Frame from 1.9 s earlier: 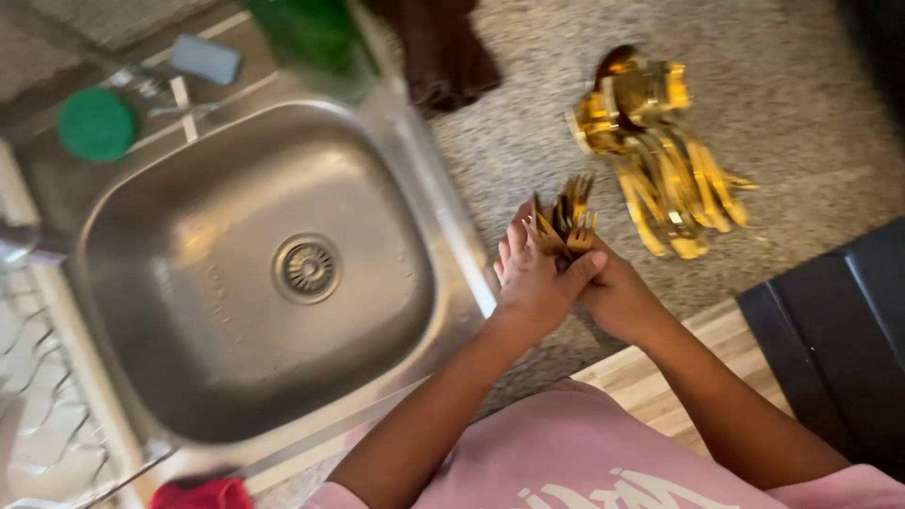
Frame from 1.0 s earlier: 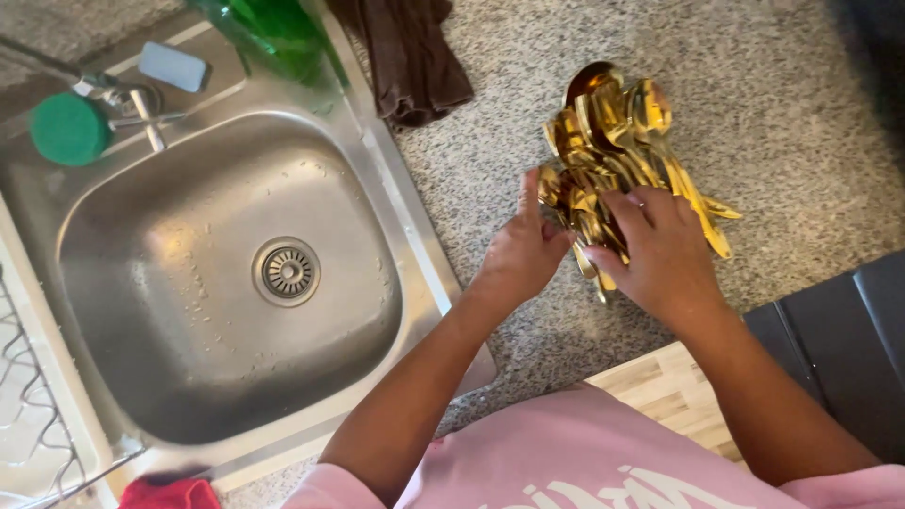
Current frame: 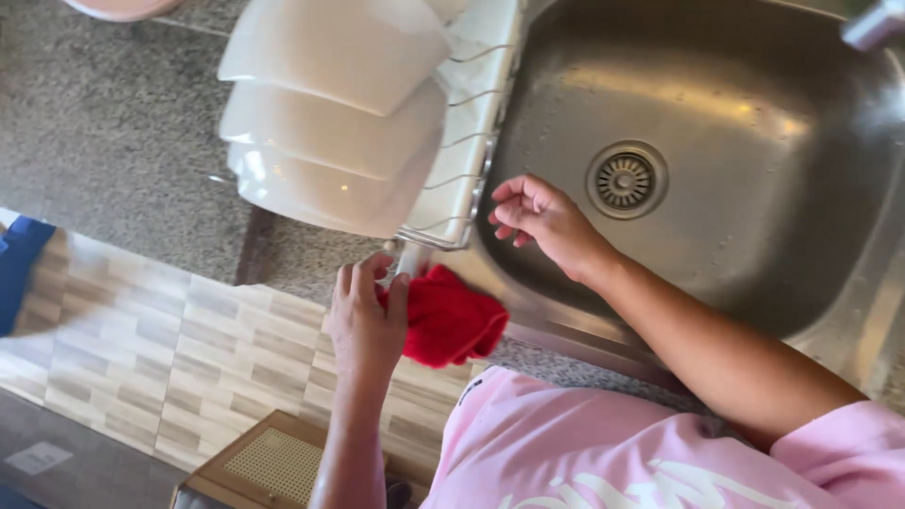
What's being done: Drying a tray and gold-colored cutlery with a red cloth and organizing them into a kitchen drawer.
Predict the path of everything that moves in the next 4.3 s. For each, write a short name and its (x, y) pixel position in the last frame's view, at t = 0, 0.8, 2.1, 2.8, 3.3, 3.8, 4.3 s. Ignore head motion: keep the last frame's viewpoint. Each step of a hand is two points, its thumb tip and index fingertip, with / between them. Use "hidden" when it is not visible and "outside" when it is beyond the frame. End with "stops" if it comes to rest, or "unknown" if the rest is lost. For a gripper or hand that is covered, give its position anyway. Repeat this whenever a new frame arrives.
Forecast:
cream plastic tray: (464, 127) (469, 123) (474, 136) (473, 130) (541, 87) (549, 96) (550, 103)
left hand: (403, 278)/(386, 261) (386, 259)/(379, 243) (358, 242)/(374, 251) (334, 244)/(347, 247) (335, 237)/(346, 238) (342, 229)/(349, 231) (338, 229)/(332, 204)
right hand: (498, 211)/(497, 198) (469, 204)/(480, 159) (499, 121)/(498, 119) (498, 96)/(499, 88) (547, 167)/(542, 145) (679, 114)/(654, 107) (695, 108)/(689, 82)

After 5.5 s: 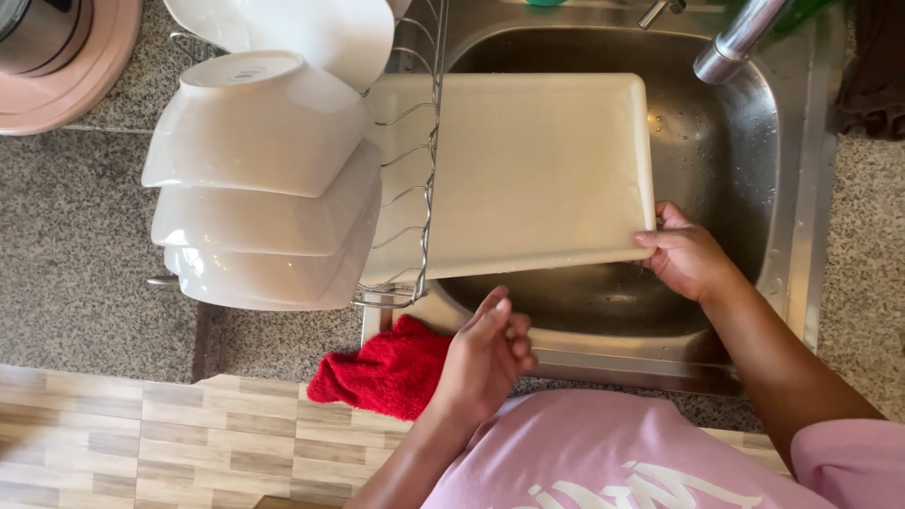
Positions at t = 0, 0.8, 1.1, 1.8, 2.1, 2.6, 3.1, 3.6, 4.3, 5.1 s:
cream plastic tray: (495, 177) (504, 180) (505, 178) (504, 183) (506, 183) (535, 202) (560, 197) (582, 194) (650, 207) (677, 230)
left hand: (505, 305)/(504, 296) (525, 264)/(517, 278) (521, 261)/(512, 274) (525, 265)/(515, 278) (529, 264)/(522, 276) (582, 274)/(586, 298) (598, 262)/(605, 291) (604, 261)/(615, 307) (496, 318)/(514, 331) (466, 360)/(492, 352)
right hand: (638, 238)/(648, 222) (656, 236)/(660, 198) (649, 158)/(649, 123) (669, 143)/(684, 98) (666, 214)/(668, 172) (699, 241)/(698, 189) (642, 315)/(628, 265) (693, 277)/(650, 254) (786, 272)/(739, 264) (859, 156)/(798, 155)

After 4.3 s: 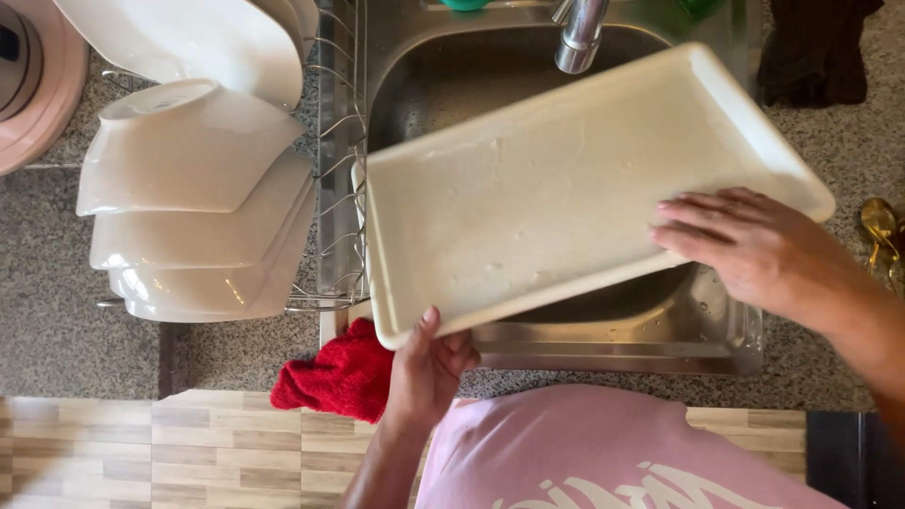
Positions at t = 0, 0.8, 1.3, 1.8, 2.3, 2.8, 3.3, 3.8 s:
cream plastic tray: (573, 191) (593, 210) (590, 192) (670, 156) (561, 183) (659, 115) (551, 357) (547, 341)
left hand: (433, 311)/(454, 322) (394, 353)/(422, 343) (406, 346)/(405, 329) (434, 312)/(433, 291) (526, 267)/(493, 198) (473, 259)/(477, 256) (447, 316)/(434, 321) (443, 328)/(428, 329)
right hand: (711, 242)/(662, 239) (750, 123)/(696, 127) (773, 91)/(706, 118) (818, 95)/(792, 67) (630, 181)/(611, 106) unknown

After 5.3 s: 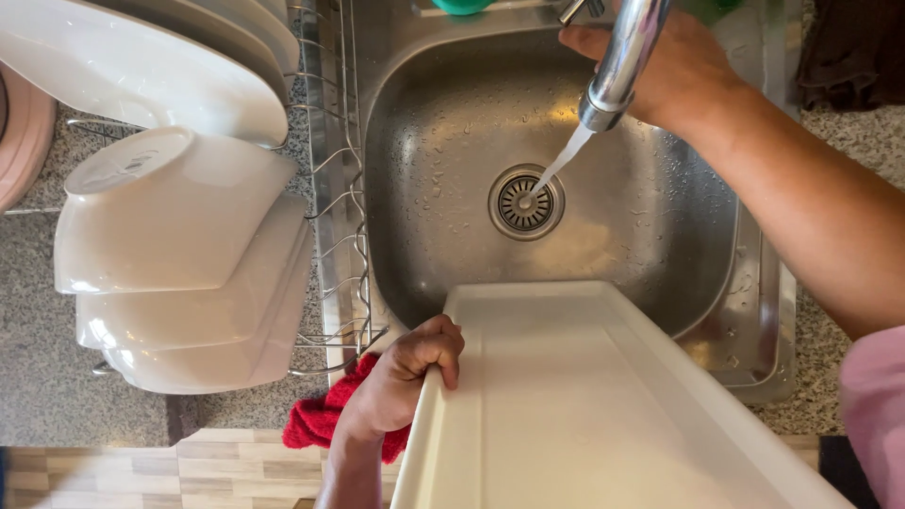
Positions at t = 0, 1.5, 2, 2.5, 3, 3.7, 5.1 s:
cream plastic tray: (587, 424) (559, 167) (562, 169) (562, 169) (562, 169) (558, 181) (469, 304)
red cloth: (328, 413) (328, 413) (328, 413) (391, 410) (631, 336) (786, 104) (747, 183)
chrome faucet handle: (580, 9) hidden hidden hidden hidden hidden (631, 22)
left hand: (456, 385)/(449, 390) (453, 273)/(441, 235) (413, 336)/(427, 313) (397, 415)/(385, 405) (317, 220)/(335, 138) (359, 151)/(458, 165) (313, 421)/(295, 327)
right hand: (568, 42)/(567, 31) (728, 189)/(693, 125) (645, 299)/(662, 269) (455, 435)/(426, 391) (610, 342)/(678, 246) (794, 84)/outside (750, 153)/(716, 121)

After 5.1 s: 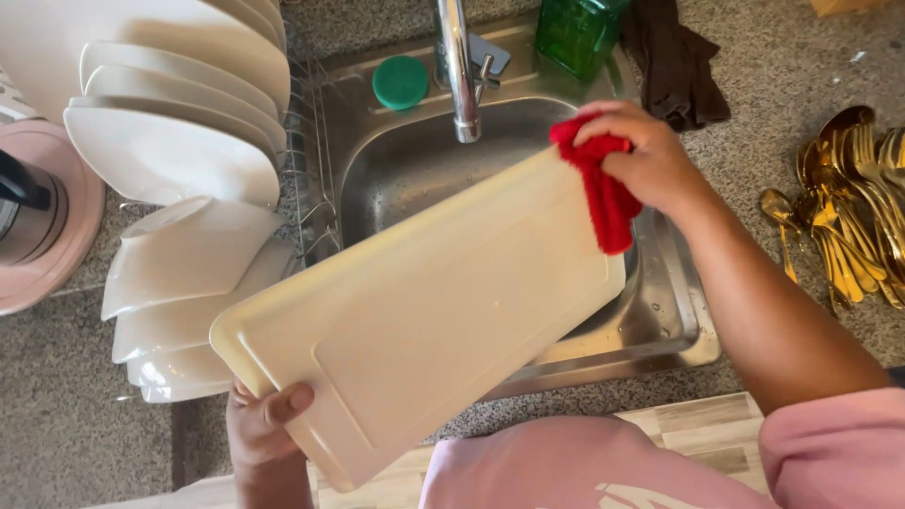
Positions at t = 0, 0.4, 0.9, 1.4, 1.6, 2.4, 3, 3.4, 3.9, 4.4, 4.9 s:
cream plastic tray: (431, 311) (441, 294) (501, 313) (499, 308) (498, 307) (530, 274) (560, 240) (549, 238) (564, 243) (537, 259) (669, 260)
red cloth: (601, 177) (600, 160) (636, 200) (679, 220) (709, 250) (638, 336) (504, 348) (595, 267) (497, 265) (662, 185) hidden
left hand: (301, 394)/(286, 324) (288, 374)/(273, 320) (332, 324)/(363, 309) (326, 327)/(354, 305) (332, 319)/(362, 297) (374, 307)/(397, 292) (400, 289)/(421, 282) (393, 282)/(415, 272) (387, 286)/(415, 283) (367, 294)/(403, 287) (413, 280)/(423, 282)
right hand: (606, 162)/(575, 144) (600, 136)/(567, 106) (624, 169)/(591, 157) (683, 208)/(648, 211) (740, 267)/(690, 252) (644, 356)/(616, 334) (516, 418)/(478, 344) (567, 289)/(549, 274) (453, 304)/(440, 264) (661, 147)/(666, 117) unknown

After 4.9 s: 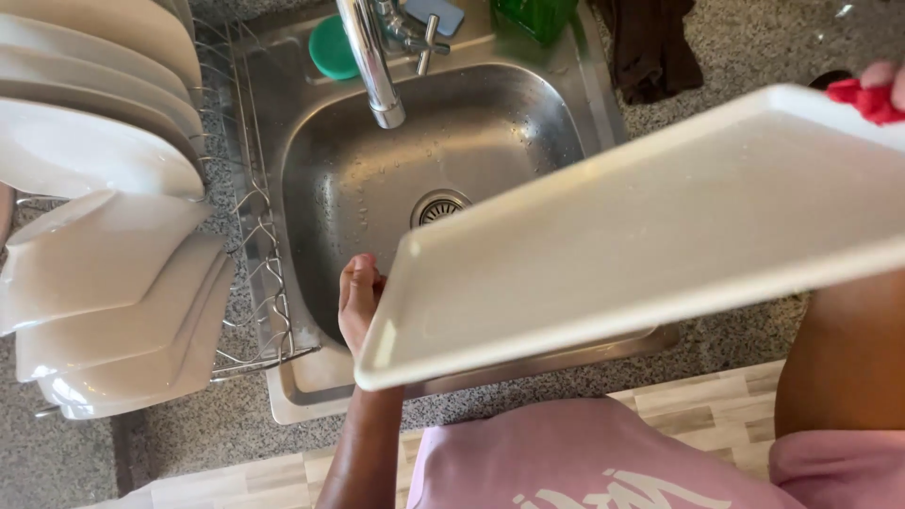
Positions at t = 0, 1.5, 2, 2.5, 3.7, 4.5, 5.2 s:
cream plastic tray: (636, 233) (568, 286) (571, 246) (568, 195) (618, 73) outside outside
red cloth: hidden (559, 215) (777, 62) hidden outside (614, 122) (570, 160)
left hand: (363, 262)/(375, 264) (401, 353)/(402, 304) (391, 353)/(407, 305) (487, 242)/(450, 240) (505, 229)/(489, 189) (479, 172)/(431, 216) (604, 162)/(536, 156)

